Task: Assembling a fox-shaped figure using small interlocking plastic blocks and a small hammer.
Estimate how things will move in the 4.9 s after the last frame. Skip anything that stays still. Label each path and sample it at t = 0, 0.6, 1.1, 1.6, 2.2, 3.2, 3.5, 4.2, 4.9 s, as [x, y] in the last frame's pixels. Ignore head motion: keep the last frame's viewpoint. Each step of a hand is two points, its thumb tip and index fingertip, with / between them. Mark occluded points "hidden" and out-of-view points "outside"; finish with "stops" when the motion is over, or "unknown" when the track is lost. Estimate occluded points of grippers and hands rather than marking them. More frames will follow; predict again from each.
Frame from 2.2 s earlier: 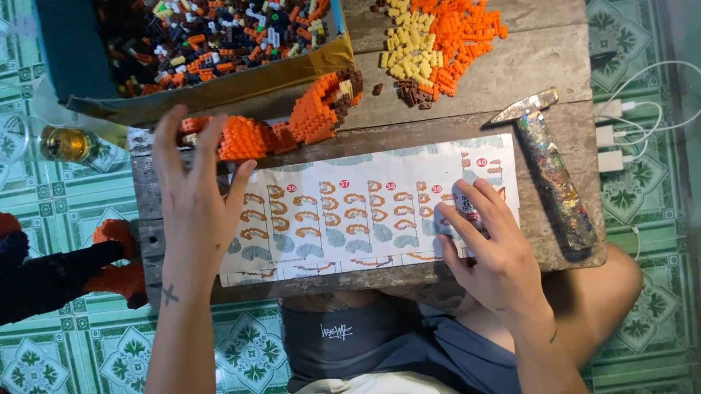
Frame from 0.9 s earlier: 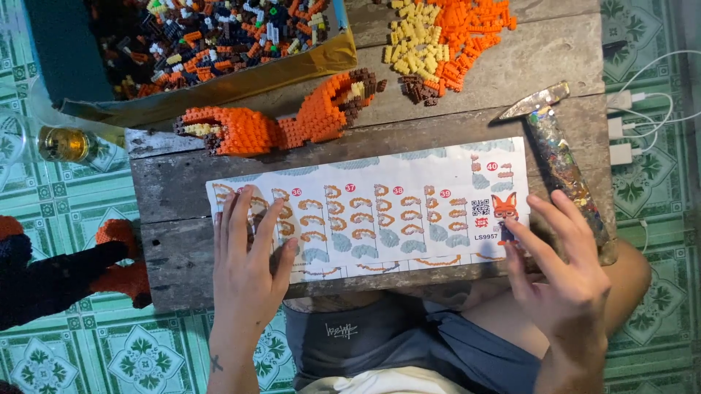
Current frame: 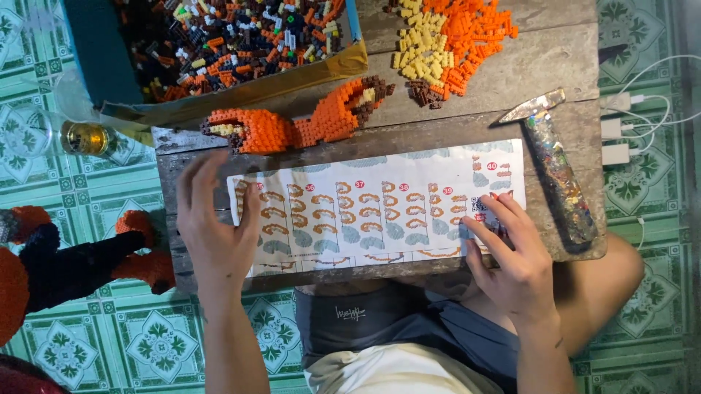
orange block fox ears assembly: [298, 128] [298, 125] [303, 131] [291, 125] [294, 124] [297, 124] [295, 125] [278, 124] [267, 121]
left hand: [251, 185]/[229, 155] [260, 153]/[199, 107] [261, 163]/[209, 126] [257, 154]/[197, 115] [259, 156]/[198, 119] [257, 155]/[205, 122] [258, 158]/[206, 126] [235, 149]/[200, 122] [338, 227]/[336, 203]
right hand: [472, 237]/[466, 221] [471, 232]/[464, 219] [472, 230]/[463, 218] [471, 230]/[462, 215] [472, 231]/[464, 214] [474, 227]/[462, 216] [475, 228]/[463, 217] [472, 230]/[464, 216] [558, 199]/[550, 171]

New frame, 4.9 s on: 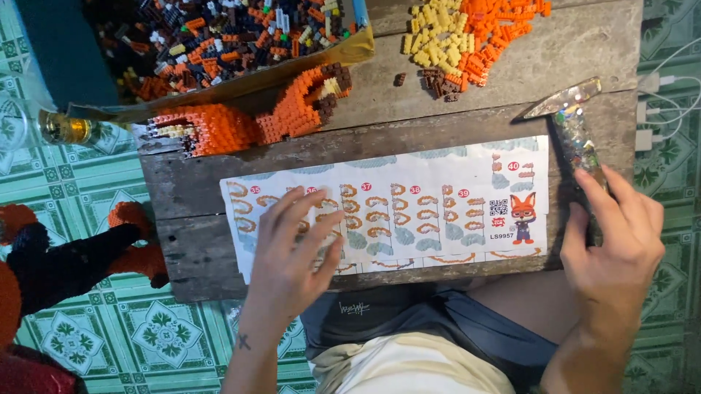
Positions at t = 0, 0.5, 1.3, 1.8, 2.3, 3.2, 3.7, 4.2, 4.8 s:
white instruction sheet: [387, 210] [410, 210] [414, 201] stops
small hammer with multicolored handle: [580, 156] [583, 121] stops
small brown block: [400, 79] [400, 79] [400, 79] [400, 79] [400, 79] [400, 79] [400, 79] [405, 147] [410, 219]
small brown block: hidden hidden hidden hidden hidden hidden [432, 220] [479, 215] [474, 216]
small brown block: hidden hidden hidden [413, 172] [392, 147] [411, 172] hidden hidden hidden
left hand: [342, 237]/[340, 213] [383, 240]/[389, 214] [385, 144]/[393, 146] [408, 179]/[416, 165] [390, 153]/[409, 137] [414, 183]/[411, 171] [427, 235]/[432, 223] [377, 98]/[390, 85] [400, 220]/[390, 218]
right hand: [585, 205]/[580, 175] [587, 173]/[583, 141] [444, 89]/[437, 79] [417, 180]/[426, 170] [461, 153]/[460, 141] [468, 213]/[466, 198] [440, 225]/[439, 222] [489, 220]/[486, 216] [485, 219]/[484, 217]

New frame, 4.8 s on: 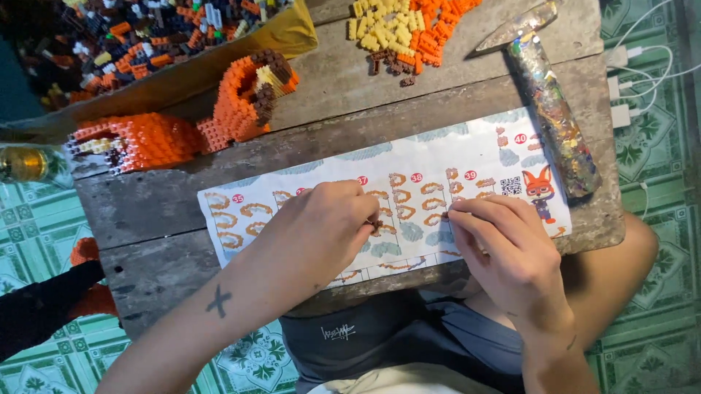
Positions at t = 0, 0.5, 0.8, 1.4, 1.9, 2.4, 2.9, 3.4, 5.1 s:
small brown block: [376, 227] [376, 225] [377, 226] [355, 212] [342, 210] [346, 208] hidden hidden hidden
small brown block: [445, 216] [430, 209] [402, 212] [465, 216] [460, 222] [451, 226] hidden hidden [398, 117]
left hand: [368, 229]/[357, 228] [371, 228]/[374, 226] [370, 232]/[379, 225] [348, 218]/[342, 223] [333, 214]/[322, 220] [336, 219]/[323, 219] [366, 217]/[380, 197] [346, 192]/[362, 164] [358, 197]/[360, 171]
right hand: [458, 218]/[455, 216] [441, 216]/[438, 210] [415, 220]/[407, 213] [478, 221]/[471, 220] [471, 227]/[465, 228] [464, 229]/[458, 223] [387, 214]/[383, 200] [371, 212]/[375, 216] outside

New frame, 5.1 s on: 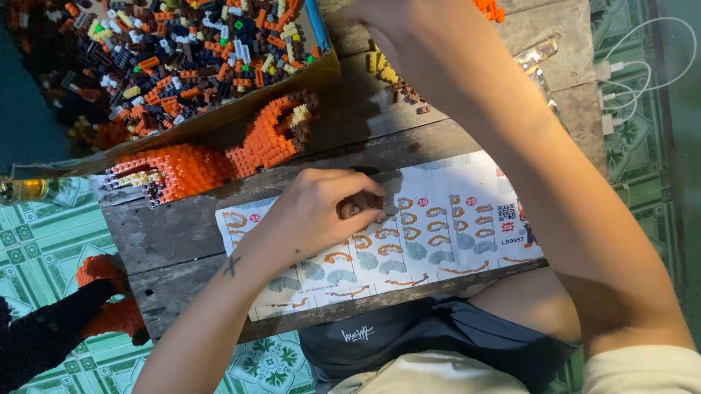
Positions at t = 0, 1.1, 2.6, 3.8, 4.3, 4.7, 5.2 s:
small brown block: [414, 146] [414, 146] [414, 146] hidden hidden [403, 239] [400, 235]
left hand: [381, 220]/[382, 197] [387, 230]/[391, 216] [387, 229]/[388, 217] [383, 229]/[385, 215] [389, 231]/[385, 219] [393, 231]/[391, 219] [391, 232]/[392, 220]
right hand: [385, 32]/[368, 31] [458, 247]/[455, 237] [396, 232]/[400, 237] [433, 193]/[428, 183] [437, 248]/[430, 237] [411, 248]/[411, 244] [406, 245]/[405, 240]

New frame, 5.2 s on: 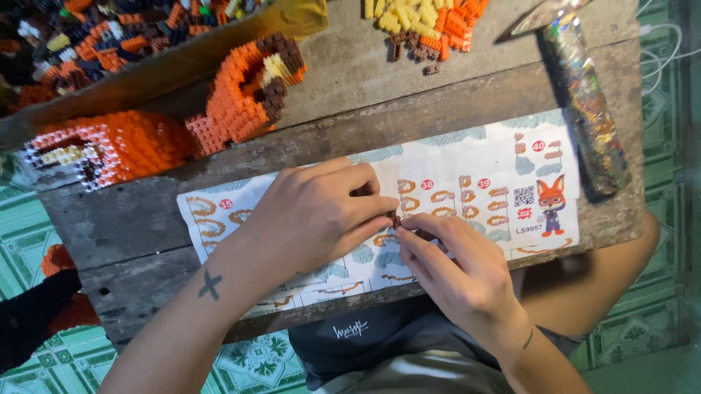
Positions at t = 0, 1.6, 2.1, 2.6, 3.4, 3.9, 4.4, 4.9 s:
small brown block: [392, 217] [382, 172] [378, 158] [390, 182] [405, 214] [406, 215] hidden hidden
left hand: [388, 221]/[389, 207] [375, 175]/[393, 164] [373, 170]/[390, 148] [396, 217]/[401, 209] [396, 218]/[391, 218] [397, 224]/[389, 223] [402, 235]/[404, 213] [391, 231]/[397, 216]

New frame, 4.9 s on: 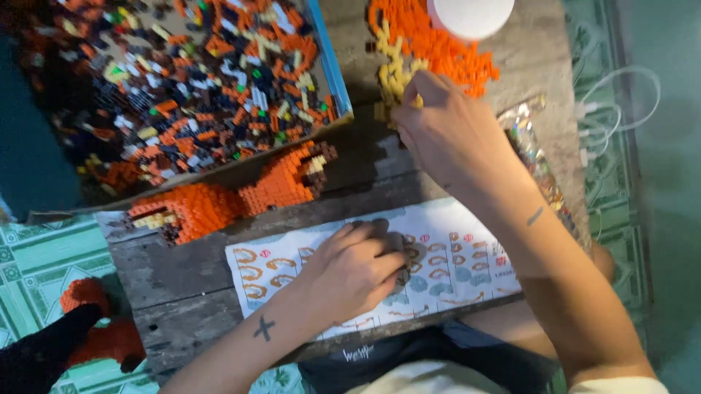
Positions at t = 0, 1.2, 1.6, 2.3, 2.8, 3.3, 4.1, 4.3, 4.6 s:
left hand: [394, 277]/[399, 265] [402, 282]/[382, 280] [401, 283]/[382, 281] [402, 282]/[380, 282] [402, 284]/[380, 285] [400, 295]/[398, 282] [390, 293]/[379, 284] [392, 286]/[374, 284] [396, 287]/[379, 285]
right hand: [406, 119]/[416, 125] [444, 281]/[442, 272] [446, 274]/[439, 263] [418, 281]/[421, 282] [418, 287]/[419, 281] [434, 192]/[429, 177] [406, 137]/[407, 130] [408, 133]/[414, 130] [436, 223]/[434, 225]

